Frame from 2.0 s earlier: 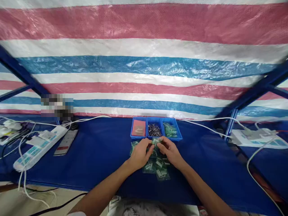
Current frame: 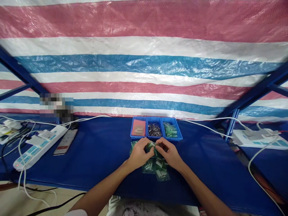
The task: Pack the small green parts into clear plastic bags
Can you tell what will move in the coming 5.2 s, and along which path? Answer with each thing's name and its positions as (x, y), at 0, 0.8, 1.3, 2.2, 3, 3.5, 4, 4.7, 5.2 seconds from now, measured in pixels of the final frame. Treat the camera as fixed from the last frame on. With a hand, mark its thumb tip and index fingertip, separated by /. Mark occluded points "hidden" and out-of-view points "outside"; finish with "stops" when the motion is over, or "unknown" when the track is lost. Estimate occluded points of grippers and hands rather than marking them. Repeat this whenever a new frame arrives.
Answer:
small clear bag of green parts: (153, 146) (153, 146) (154, 144) (157, 145) (170, 130) stops
left hand: (153, 147)/(153, 148) (153, 146)/(153, 144) (153, 146)/(152, 140) (151, 144)/(155, 140) (150, 144)/(152, 143) (152, 145)/(153, 146) (152, 146)/(151, 146) (154, 150)/(153, 147) (159, 161)/(155, 146)
right hand: (156, 145)/(156, 147) (157, 145)/(157, 148) (157, 144)/(157, 147) (160, 142)/(158, 140) (177, 136)/(174, 134) (173, 136)/(171, 135) (171, 137)/(171, 137) (172, 136)/(171, 135) (172, 136)/(171, 134)

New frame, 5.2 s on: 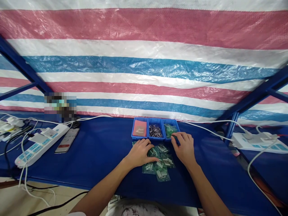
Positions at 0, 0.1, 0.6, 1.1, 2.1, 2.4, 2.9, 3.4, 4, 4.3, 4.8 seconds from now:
small clear bag of green parts: (153, 152) (153, 152) (152, 149) (151, 147) (156, 145) (155, 146) (156, 147) (156, 146) stops
left hand: (160, 161)/(155, 147) (159, 161)/(155, 147) (155, 148)/(153, 148) (150, 141)/(152, 145) (154, 144)/(152, 147) (154, 144)/(153, 147) (156, 146)/(156, 147) (155, 146)/(154, 146) stops
right hand: (173, 137)/(171, 135) (172, 137)/(171, 136) (171, 139)/(169, 137) (156, 148)/(156, 146) (159, 144)/(161, 148) (158, 145)/(157, 147) (159, 145)/(159, 148) (159, 144)/(158, 147) (158, 146)/(157, 146) (157, 146)/(157, 147) (159, 145)/(159, 148)

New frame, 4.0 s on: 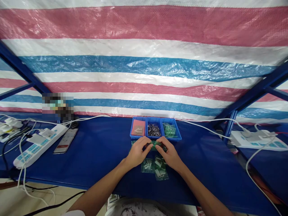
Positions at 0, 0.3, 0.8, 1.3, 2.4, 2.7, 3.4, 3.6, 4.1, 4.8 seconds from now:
left hand: (152, 145)/(152, 145) (152, 145)/(153, 145) (151, 145)/(152, 143) (150, 143)/(151, 141) (149, 142)/(150, 141) (149, 142)/(149, 140) (150, 143)/(150, 139) (150, 143)/(150, 139) (149, 142)/(151, 140) (151, 143)/(151, 143)
right hand: (156, 145)/(156, 145) (156, 145)/(155, 146) (157, 144)/(158, 147) (157, 143)/(156, 140) (158, 143)/(156, 141) (158, 142)/(157, 142) (159, 142)/(157, 142) (159, 142)/(157, 141) (159, 141)/(162, 140) (159, 143)/(158, 143)

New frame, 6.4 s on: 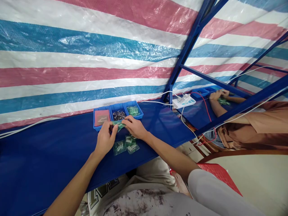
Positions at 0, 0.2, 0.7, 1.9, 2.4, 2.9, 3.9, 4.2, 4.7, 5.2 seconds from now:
small clear bag of green parts: (118, 125) (121, 125) (122, 122) (121, 125) (119, 123) (121, 125) (121, 124) (122, 125) (121, 126) (131, 109)
left hand: (117, 126)/(116, 128) (116, 126)/(115, 120) (119, 128)/(119, 120) (116, 128)/(120, 124) (115, 125)/(117, 126) (116, 128)/(119, 120) (116, 128)/(118, 119) (118, 127)/(120, 124) (119, 128)/(121, 126) (119, 131)/(120, 133)
right hand: (125, 125)/(121, 124) (125, 123)/(122, 123) (126, 119)/(127, 117) (124, 122)/(125, 119) (124, 122)/(124, 124) (124, 121)/(125, 121) (125, 120)/(126, 118) (127, 118)/(124, 124) (124, 125)/(121, 126) (142, 118)/(136, 114)

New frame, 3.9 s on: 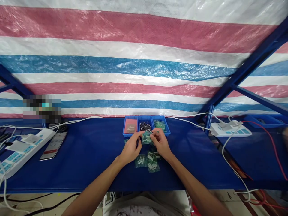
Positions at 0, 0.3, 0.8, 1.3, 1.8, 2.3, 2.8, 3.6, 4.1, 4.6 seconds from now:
small clear bag of green parts: (147, 137) (148, 140) (147, 140) (159, 125) (159, 125) (159, 125) hidden hidden hidden hidden
small clear bag of green parts: hidden hidden hidden hidden (129, 141) (135, 141) (140, 141) (143, 138) stops
left hand: (141, 140)/(145, 132) (143, 140)/(146, 138) (144, 141)/(146, 140) (144, 144)/(144, 145) (134, 148)/(136, 146) (136, 149)/(141, 147) (144, 141)/(143, 140) (143, 139)/(143, 138) (144, 141)/(144, 136) (143, 141)/(143, 135)
right hand: (151, 135)/(152, 132) (154, 134)/(149, 138) (149, 139)/(146, 139) (169, 136)/(162, 131) (162, 134)/(159, 131) (159, 134)/(158, 128) (148, 141)/(143, 138) (147, 139)/(147, 139) stops

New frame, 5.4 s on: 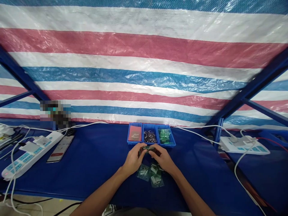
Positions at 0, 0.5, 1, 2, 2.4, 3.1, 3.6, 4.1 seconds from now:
left hand: (146, 150)/(147, 146) (144, 150)/(148, 149) (141, 149)/(147, 145) (145, 150)/(147, 143) (144, 150)/(150, 142) (145, 149)/(144, 144) (146, 150)/(148, 147) (147, 150)/(147, 152)
right hand: (150, 151)/(148, 151) (150, 150)/(149, 152) (150, 153)/(149, 141) (154, 146)/(156, 144) (154, 146)/(157, 145) (152, 149)/(152, 150) (155, 146)/(152, 148) (151, 150)/(151, 148)

